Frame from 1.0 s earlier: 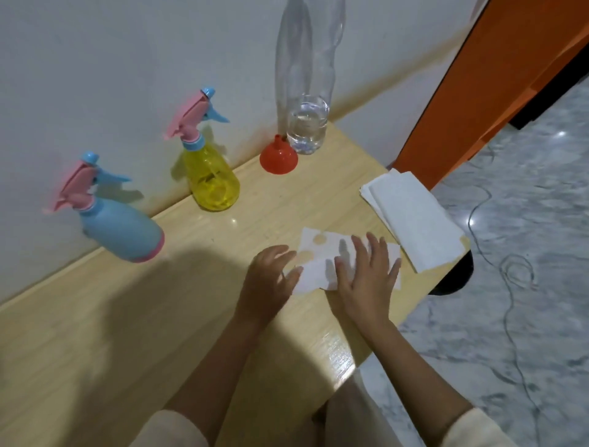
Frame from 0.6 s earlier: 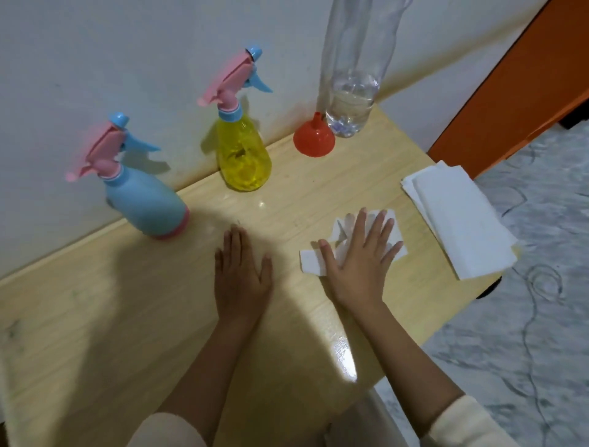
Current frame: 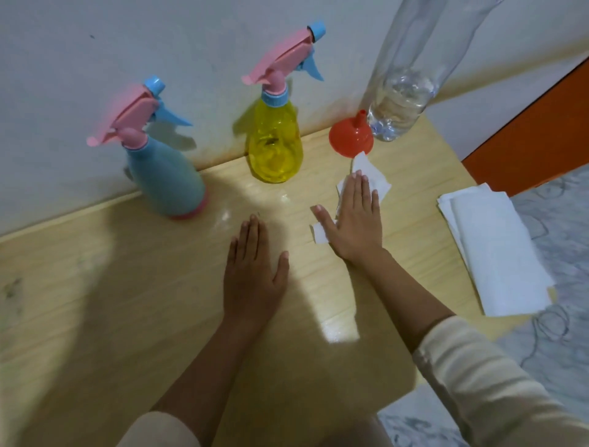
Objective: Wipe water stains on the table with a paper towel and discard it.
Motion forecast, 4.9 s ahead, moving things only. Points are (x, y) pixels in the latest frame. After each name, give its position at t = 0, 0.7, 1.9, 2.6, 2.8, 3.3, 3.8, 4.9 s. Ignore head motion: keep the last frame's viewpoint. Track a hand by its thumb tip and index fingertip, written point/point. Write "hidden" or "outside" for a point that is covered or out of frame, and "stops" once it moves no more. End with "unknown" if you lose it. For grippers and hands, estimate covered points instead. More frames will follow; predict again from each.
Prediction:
white paper towel sheet: (357, 192) (328, 159) (313, 243) (149, 241) (94, 227) (45, 283) (219, 280) (86, 338)
left hand: (282, 253)/(260, 221) (284, 251)/(259, 221) (265, 354)/(246, 313) (78, 417)/outside (80, 412)/outside (84, 410)/(2, 393) (79, 422)/(14, 394) outside/(24, 426)
right hand: (317, 205)/(353, 173) (304, 173)/(320, 142) (288, 265)/(312, 232) (110, 271)/(146, 232) (56, 260)/(92, 219) (49, 330)/(39, 288) (189, 313)/(220, 274) (99, 375)/(81, 335)

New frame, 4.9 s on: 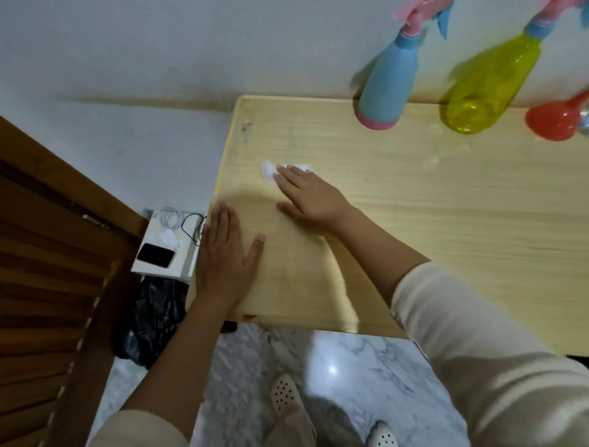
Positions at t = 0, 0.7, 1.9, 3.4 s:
white paper towel sheet: (283, 172) (587, 263) (392, 290) outside
left hand: (262, 237)/(229, 206) (342, 263)/(288, 244) (302, 285)/(266, 244) outside
right hand: (280, 202)/(278, 171) (543, 273)/(581, 261) (394, 297)/(391, 257) outside

